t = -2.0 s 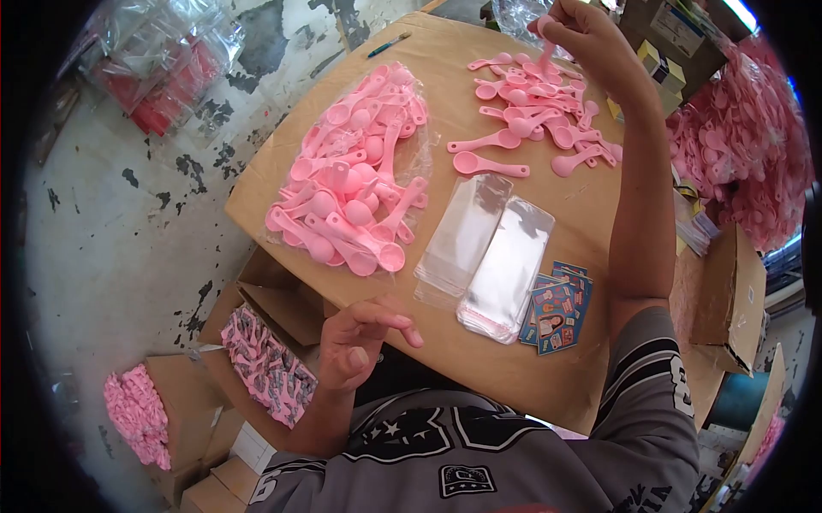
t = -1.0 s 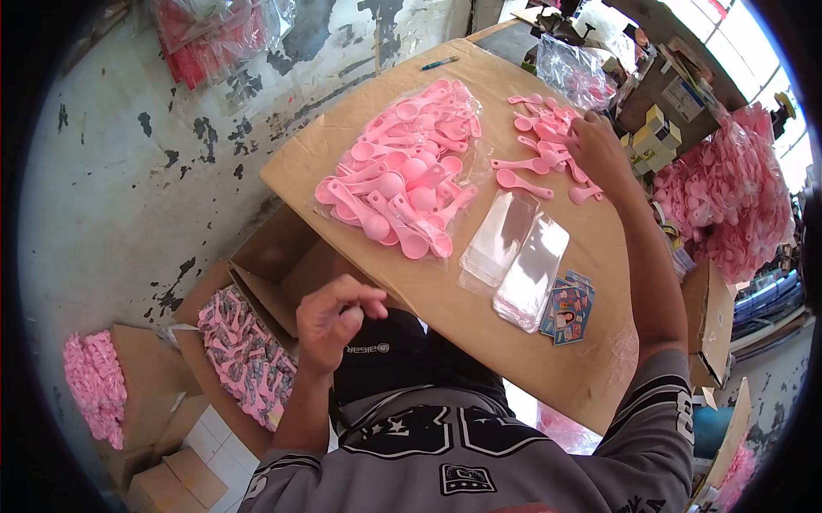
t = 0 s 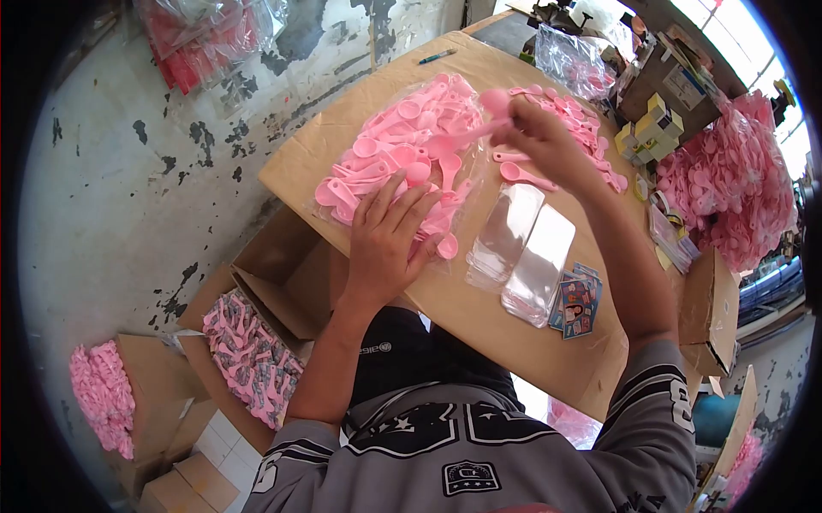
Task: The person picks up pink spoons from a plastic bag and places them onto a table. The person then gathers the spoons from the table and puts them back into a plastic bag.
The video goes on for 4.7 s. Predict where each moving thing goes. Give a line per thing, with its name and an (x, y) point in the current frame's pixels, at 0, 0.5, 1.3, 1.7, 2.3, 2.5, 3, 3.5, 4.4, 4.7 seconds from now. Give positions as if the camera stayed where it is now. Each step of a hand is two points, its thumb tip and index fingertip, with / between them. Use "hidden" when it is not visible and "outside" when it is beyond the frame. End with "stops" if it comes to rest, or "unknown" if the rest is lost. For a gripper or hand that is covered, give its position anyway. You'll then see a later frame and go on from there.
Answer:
pink plastic spoon: hidden hidden hidden (432, 177) (445, 158) (461, 152) (551, 137) hidden hidden hidden
pink plastic spoon: hidden hidden hidden hidden hidden (460, 169) (460, 169) (471, 178) (553, 111) hidden
left hand: (437, 236)/(437, 192) (436, 233)/(428, 195) (425, 233)/(428, 207) (430, 237)/(437, 218) (430, 236)/(437, 215) (428, 236)/(435, 215) (431, 233)/(436, 215) (432, 237)/(440, 216) (431, 240)/(439, 219) (437, 242)/(449, 221)
right hand: (501, 131)/(495, 126) (476, 173)/(471, 159) (591, 123)/(592, 113) (430, 175)/(442, 170) (459, 163)/(466, 153) (482, 156)/(484, 149) (575, 146)/(569, 142) (488, 179)/(482, 161) (544, 127)/(539, 122) (545, 149)/(548, 126)

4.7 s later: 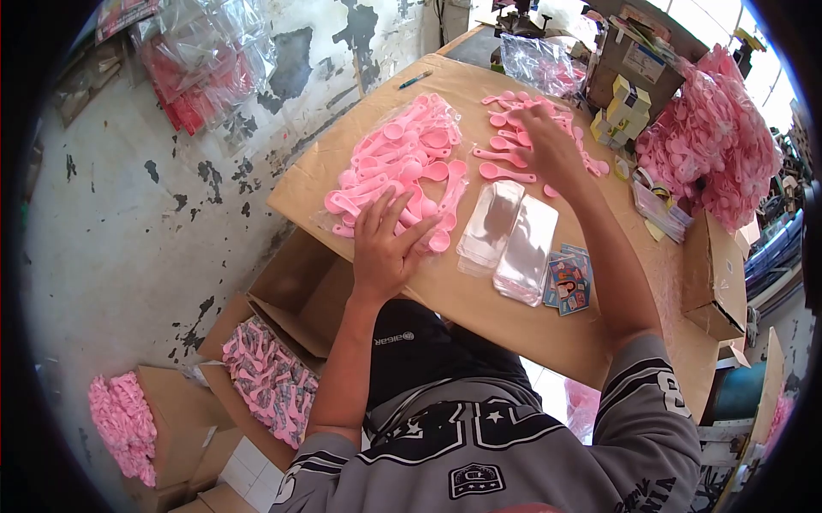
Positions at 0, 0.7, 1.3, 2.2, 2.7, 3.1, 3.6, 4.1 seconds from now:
pink plastic spoon: hidden (447, 199) (510, 123) hidden hidden hidden hidden hidden
pink plastic spoon: hidden hidden hidden (405, 168) (489, 145) hidden hidden hidden
pink plastic spoon: hidden hidden hidden hidden hidden hidden (422, 184) (444, 162)
left hand: (427, 236)/(436, 217) (430, 241)/(430, 220) (429, 242)/(435, 214) (434, 244)/(419, 198) (434, 240)/(418, 196) (432, 240)/(427, 212) stops
right hand: (514, 143)/(513, 123) (461, 204)/(438, 196) (504, 135)/(499, 122) (407, 180)/(407, 156) (493, 138)/(496, 126) (457, 150)/(455, 136) (423, 193)/(426, 177) (453, 139)/(450, 134)

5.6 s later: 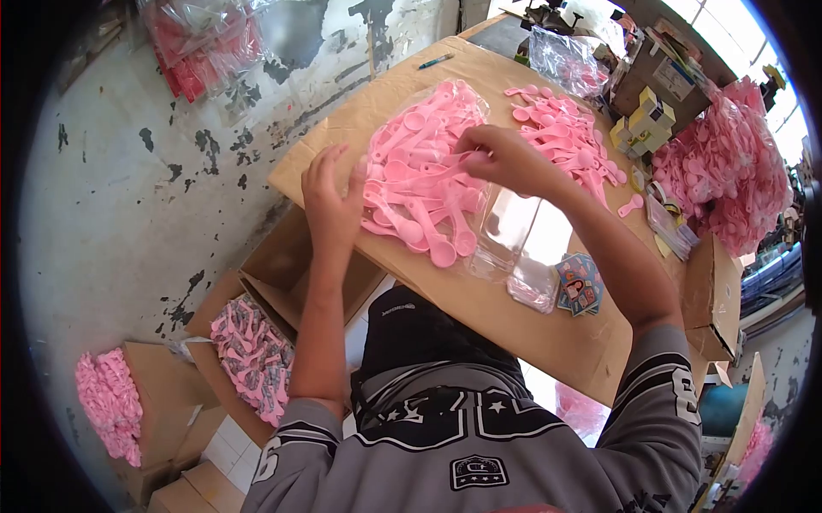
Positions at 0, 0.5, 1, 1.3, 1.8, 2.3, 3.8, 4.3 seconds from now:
clear plastic bag of pink spoons: (424, 173) (423, 171) (395, 186) (395, 194) (408, 191) (413, 188) (421, 185) (419, 191)
pink plastic spoon: (447, 160) (547, 131) hidden hidden hidden hidden hidden hidden
pink plastic spoon: hidden hidden hidden (429, 184) (483, 180) hidden hidden hidden
left hand: (366, 165)/(347, 149) (375, 147)/(360, 152) (326, 188)/(321, 191) (349, 207)/(318, 185) (379, 215)/(369, 183) (389, 214)/(380, 181) (391, 215)/(383, 181) (389, 214)/(380, 187)
right hand: (465, 166)/(463, 155) (565, 118)/(567, 116) (435, 175)/(430, 163) (439, 193)/(429, 178) (495, 157)/(490, 147) (508, 133)/(502, 122) (551, 111)/(556, 103) (458, 181)/(431, 155)

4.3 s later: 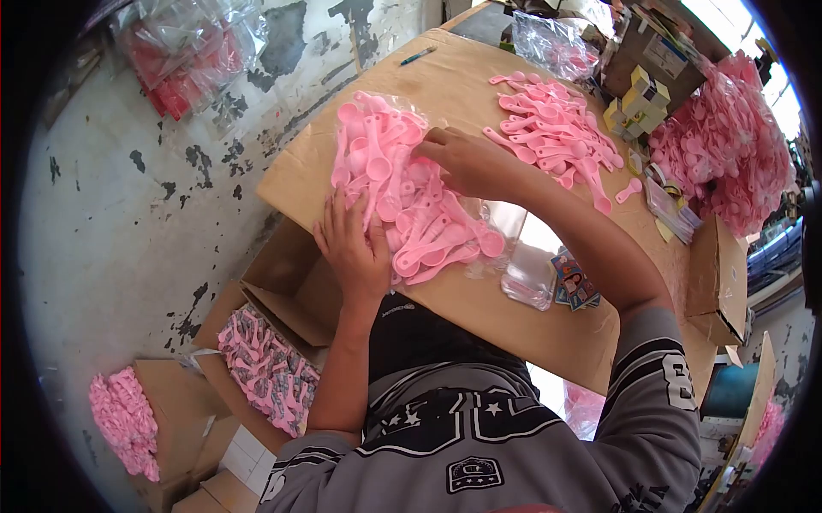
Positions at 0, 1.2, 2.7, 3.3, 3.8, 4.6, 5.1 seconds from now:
pink plastic spoon: (421, 167) (523, 99) hidden hidden hidden hidden hidden
pink plastic spoon: hidden hidden hidden (397, 160) (483, 107) hidden hidden
pink plastic spoon: hidden hidden hidden hidden (473, 160) (454, 165) (434, 158)
right hand: (444, 179)/(415, 155) (520, 99)/(524, 85) (441, 171)/(431, 164) (427, 167)/(422, 156) (504, 111)/(502, 111) (459, 179)/(446, 156) (443, 160)/(431, 150)

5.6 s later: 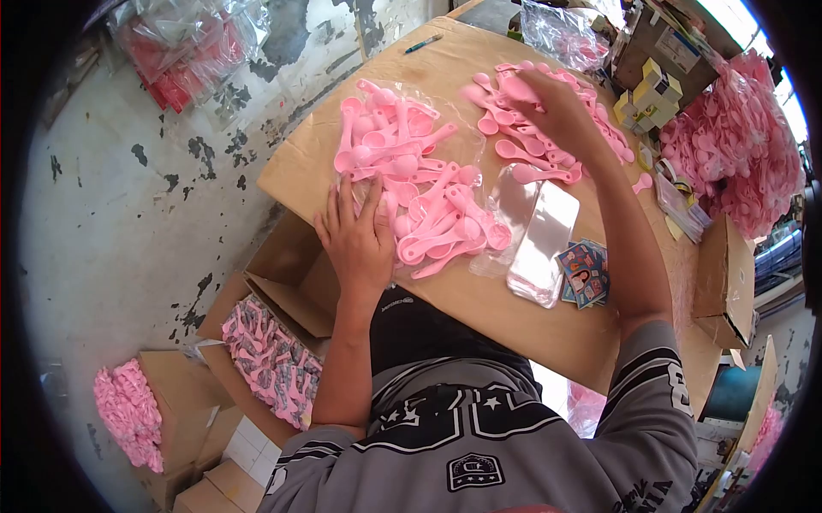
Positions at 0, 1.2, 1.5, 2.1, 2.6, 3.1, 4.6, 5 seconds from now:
clear plastic bag of pink spoons: (411, 180) (429, 201) stops
pink plastic spoon: hidden (437, 169) (435, 123) (501, 77) hidden hidden hidden hidden
left hand: (382, 211)/(378, 177) (439, 179)/(431, 167) (435, 134)/(434, 122) (507, 73)/(500, 70) (442, 200)/(449, 175) (449, 213)/(467, 194) (495, 103)/(492, 73) (354, 222)/(341, 215)
right hand: (516, 110)/(513, 86) (761, 102)/(745, 82) (763, 104)/(747, 85) (719, 84)/(707, 75) (707, 90)/(699, 85) (684, 93)/(679, 90) (578, 134)/(569, 117) (472, 188)/(457, 183)

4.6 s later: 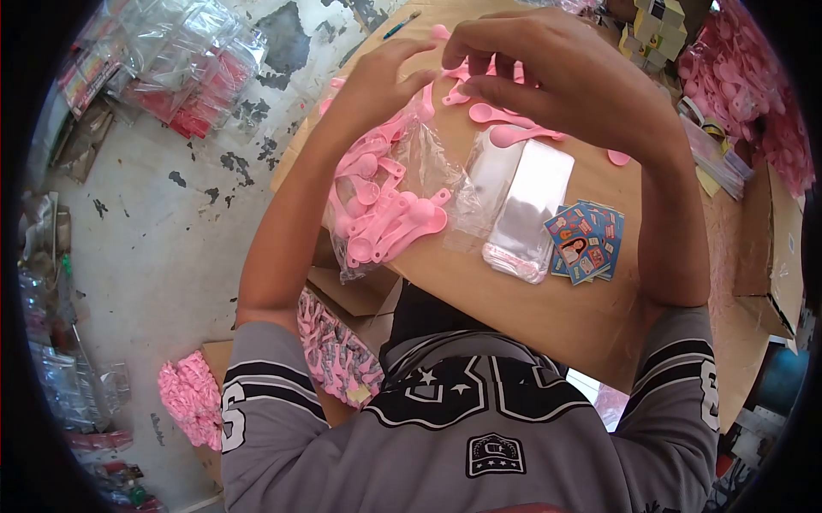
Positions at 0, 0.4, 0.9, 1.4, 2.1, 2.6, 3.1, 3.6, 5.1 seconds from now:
clear plastic bag of pink spoons: (385, 186) (385, 186) (363, 174) (364, 169) (366, 164) stops
pink plastic spoon: hidden hidden (390, 206) (389, 192) (400, 170) (424, 123) hidden hidden hidden
left hand: (435, 72)/(431, 42) (326, 213)/(319, 209) (376, 250)/(355, 229) (378, 253)/(364, 229) (379, 258)/(369, 229) (378, 258)/(370, 228) (379, 257)/(375, 228) (385, 255)/(384, 225) (392, 271)/(394, 246)
right hand: (472, 83)/(466, 67) (412, 166)/(401, 164) (413, 202)/(385, 187) (417, 171)/(401, 171) (400, 181)/(388, 157) (416, 126)/(420, 120) (422, 163)/(406, 156) (421, 217)/(416, 201) (423, 206)/(408, 189)

